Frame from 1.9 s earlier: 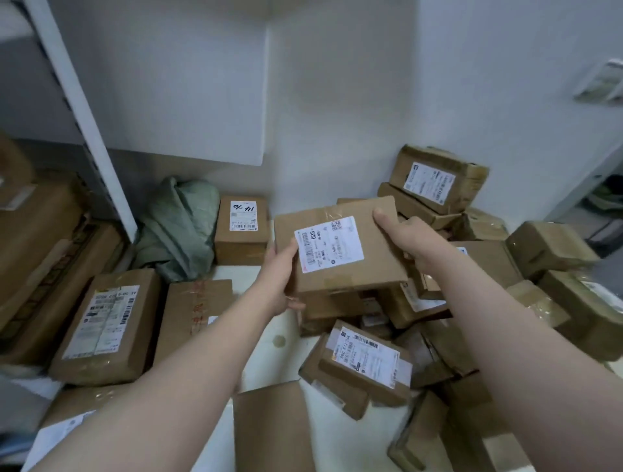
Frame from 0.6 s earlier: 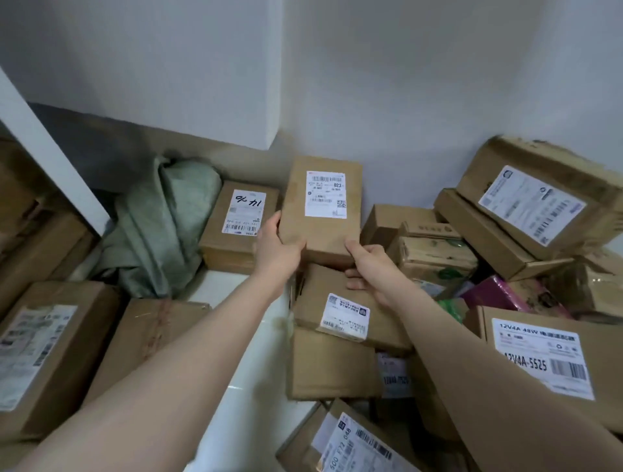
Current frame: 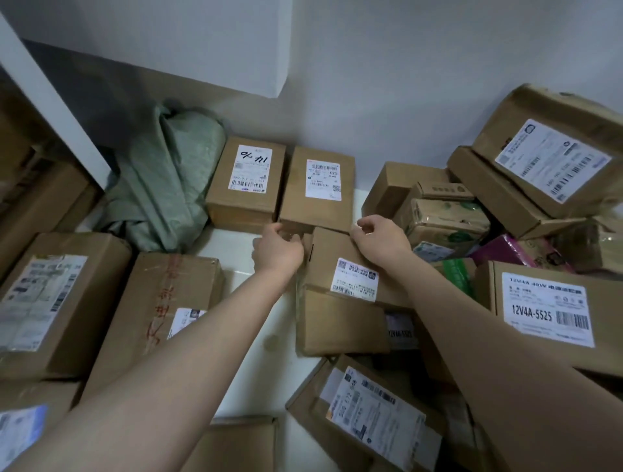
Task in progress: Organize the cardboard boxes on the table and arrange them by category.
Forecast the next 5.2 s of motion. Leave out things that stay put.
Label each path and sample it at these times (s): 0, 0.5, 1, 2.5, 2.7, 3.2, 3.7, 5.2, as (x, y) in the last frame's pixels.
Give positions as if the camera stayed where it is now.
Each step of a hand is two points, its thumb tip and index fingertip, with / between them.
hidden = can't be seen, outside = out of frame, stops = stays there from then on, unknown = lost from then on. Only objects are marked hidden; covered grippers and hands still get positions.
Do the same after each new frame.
flat brown box with small edge label: (352, 272) (330, 288) (256, 295) (250, 297) stops
brown box with yellowish tape and large label: (341, 326) (341, 326) (341, 326) (325, 293) (333, 292) (322, 296) stops
narrow brown box with long wraparound label: (378, 417) (378, 417) (378, 417) (378, 417) (378, 417) (378, 417) (368, 419) outside
wide brown box with blue-topped label: (234, 447) (234, 447) (234, 447) (234, 447) (234, 447) (234, 447) (234, 447) outside
left hand: (295, 233)/(283, 225) (282, 243)/(283, 239) (203, 315)/(193, 286) (297, 281)/(315, 278) (319, 324)/(313, 290) (302, 319)/(277, 290) (276, 366)/(229, 330) outside
right hand: (350, 224)/(359, 220) (322, 286)/(336, 268) (268, 304)/(275, 300) (366, 288)/(357, 286) (334, 281)/(381, 274) (357, 307)/(358, 286) (338, 385)/(371, 337) outside

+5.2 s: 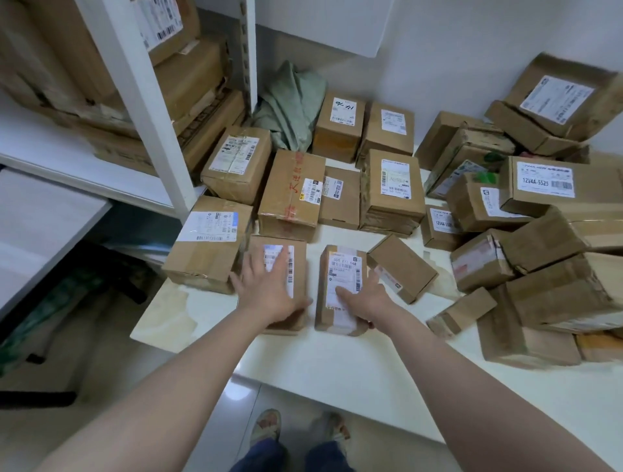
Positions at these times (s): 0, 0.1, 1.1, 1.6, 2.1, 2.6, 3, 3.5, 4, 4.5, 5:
narrow brown box with long wraparound label: (342, 288) (336, 286) (346, 282) (350, 277) (336, 270) (353, 262) (353, 262) (353, 262) (353, 262) (353, 262) hidden
wide brown box with blue-topped label: (275, 282) (282, 283) (259, 266) (259, 266) (259, 266) (259, 266) (259, 266) (259, 266) (259, 266) (259, 266) hidden
flat mailer box with red-marked label: (401, 268) (401, 268) (394, 266) (384, 265) (362, 278) (364, 281) (362, 305) (362, 305) (362, 305) (362, 305) hidden
small slim brown box with barcode label: (461, 313) (461, 313) (461, 313) (461, 313) (461, 313) (436, 302) (435, 270) (414, 245) (362, 232) (346, 219) hidden
left hand: (311, 298)/(285, 243) (310, 326)/(300, 259) (354, 285)/(349, 245) (349, 276)/(350, 245) (347, 275)/(344, 241) (369, 275)/(372, 242) (368, 264)/(371, 238) (396, 245)/(378, 228) (337, 245)/(331, 231) (399, 183)/(395, 168) outside
right hand: (334, 287)/(365, 272) (332, 300)/(352, 280) (391, 294)/(422, 267) (397, 264)/(396, 271) (408, 284)/(412, 271) (445, 316)/(444, 300) (448, 286)/(429, 282) (427, 246)/(410, 254) (375, 234)/(374, 249) (416, 204)/(407, 206) outside

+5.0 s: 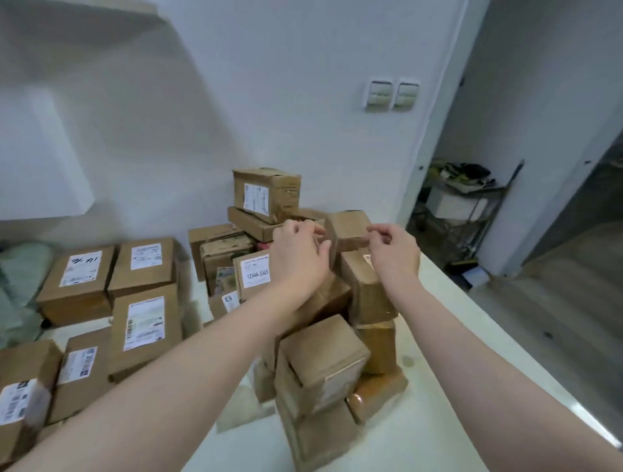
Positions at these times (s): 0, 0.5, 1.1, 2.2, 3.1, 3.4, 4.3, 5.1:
long narrow brown box with white label: hidden (412, 219) (379, 229) (398, 225) (398, 230) stops
small brown box with label marked 1: hidden (395, 253) (395, 253) (407, 226) stops
black-printed box with red-cornered label: hidden (331, 222) (331, 222) (331, 222) (359, 236) (361, 237) (370, 236) (370, 236)
brown box with blue-cornered label: (349, 232) (349, 232) (349, 232) (349, 232) (349, 232) (349, 232) (349, 232) (460, 244)
left hand: (325, 237)/(322, 229) (435, 246)/(428, 234) (405, 250)/(378, 240) (417, 239)/(391, 224) (375, 248)/(366, 232) (379, 253)/(354, 240) (385, 201)/(370, 181) (467, 227)/(442, 218)
right hand: (374, 232)/(366, 227) (419, 279)/(412, 282) (414, 279)/(415, 262) (406, 235)/(416, 227) (375, 236)/(371, 248) (386, 237)/(382, 238) (390, 231)/(382, 228) (466, 240)/(451, 247)

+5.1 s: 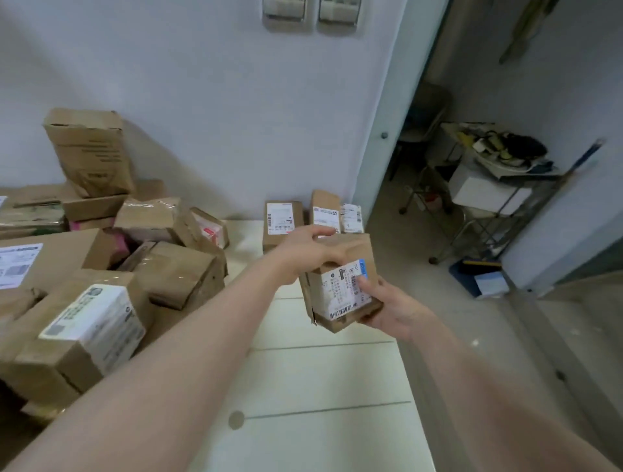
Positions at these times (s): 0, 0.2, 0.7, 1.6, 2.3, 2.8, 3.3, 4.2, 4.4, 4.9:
brown box with blue-cornered label: (340, 281) (375, 264) (357, 268) (357, 257) stops
small taped box with folded-over label: (78, 331) (78, 331) (78, 331) (78, 331) (272, 308) (361, 315) (360, 308) stops
medium taped brown box with white label: (175, 277) (175, 277) (175, 277) (175, 277) (175, 277) (175, 277) (169, 283) (254, 331) (253, 334) (288, 312)
left hand: (351, 258)/(335, 229) (355, 229)/(328, 217) (308, 262)/(291, 239) (186, 264)/(158, 235) (275, 296)/(235, 274) (305, 300)/(287, 274) (206, 255)/(183, 232) (242, 321)/(270, 302) (253, 330)/(277, 319) (228, 312)/(224, 280)
right hand: (351, 277)/(346, 277) (382, 268)/(378, 276) (373, 266)/(372, 271) (244, 286)/(238, 288) (267, 326)/(266, 327) (369, 325)/(367, 327) (329, 330)/(325, 329) (261, 347)/(315, 319) (253, 390)/(310, 321) (297, 327)/(324, 345)

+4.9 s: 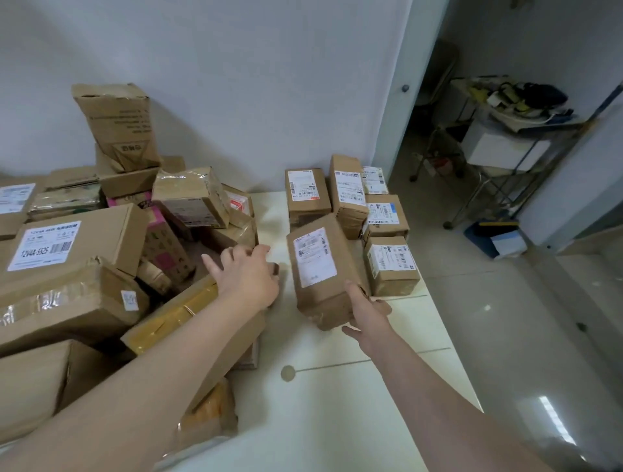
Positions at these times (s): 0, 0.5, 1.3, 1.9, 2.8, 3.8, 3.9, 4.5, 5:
medium taped brown box with white label: (326, 271) (347, 269) (349, 264) stops
yellow-taped box with red-logo label: (195, 326) (202, 340) (369, 391) (441, 361) (417, 298) stops
brown box wrapped in glossy clear tape: (191, 197) (191, 197) (191, 197) (191, 197) (188, 192) (225, 310) stops
small box with red-and-white tape: (237, 201) (237, 201) (237, 201) (237, 201) (237, 201) (223, 191) (219, 192) (241, 185) (257, 180)
left hand: (274, 270)/(265, 241) (243, 330)/(230, 254) (331, 353)/(329, 351) (435, 386)/(420, 349) (212, 209)/(194, 184) (207, 197)/(208, 182) (210, 207)/(212, 195) (231, 194)/(237, 193) (248, 205)/(252, 188)
right hand: (341, 281)/(364, 299) (345, 297)/(352, 309) (395, 373)/(389, 361) (465, 378)/(460, 364) (285, 230)/(282, 223) (239, 192)/(244, 186) (225, 195)/(233, 187) (257, 199)/(261, 199) (268, 202)/(281, 179)

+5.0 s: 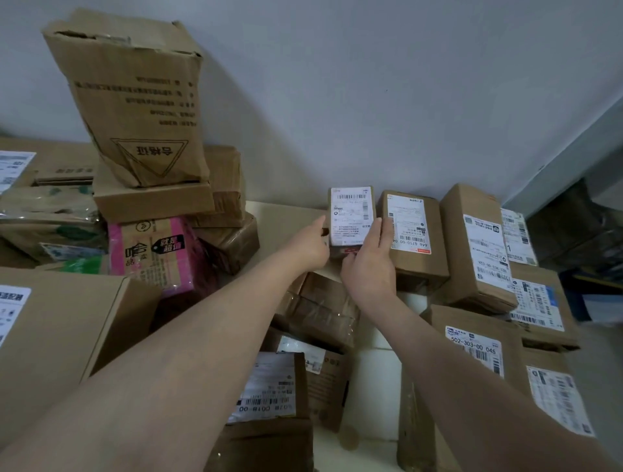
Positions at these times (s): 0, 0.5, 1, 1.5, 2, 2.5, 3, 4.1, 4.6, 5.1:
brown box wrapped in glossy clear tape: (268, 407) (268, 407) (268, 407) (268, 407) (268, 407) (268, 407) (268, 407) (270, 438) (270, 442) (269, 445)
small brown box with taped-over label: (319, 308) (303, 309) (321, 279) (319, 265) (303, 253) (302, 233) (307, 226) stops
thin flat box with small white sticker: (319, 378) (319, 378) (319, 378) (319, 378) (319, 378) (319, 378) (319, 378) (349, 414) (381, 397) (355, 392)
left hand: (323, 246)/(331, 216) (284, 266)/(271, 270) (293, 215)/(284, 256) (303, 305)/(282, 230) (291, 258)/(286, 254) (304, 250)/(298, 247) (297, 275)/(281, 251) (278, 413)/(260, 376) (284, 405)/(268, 376) (274, 406)/(262, 373)
right hand: (354, 250)/(381, 217) (315, 350)/(324, 269) (321, 325)/(341, 274) (382, 254)/(351, 265) (336, 296)/(340, 271) (316, 281)/(312, 255) (338, 313)/(337, 295) (371, 460)/(395, 431) (378, 449)/(397, 436) (359, 418)/(382, 419)

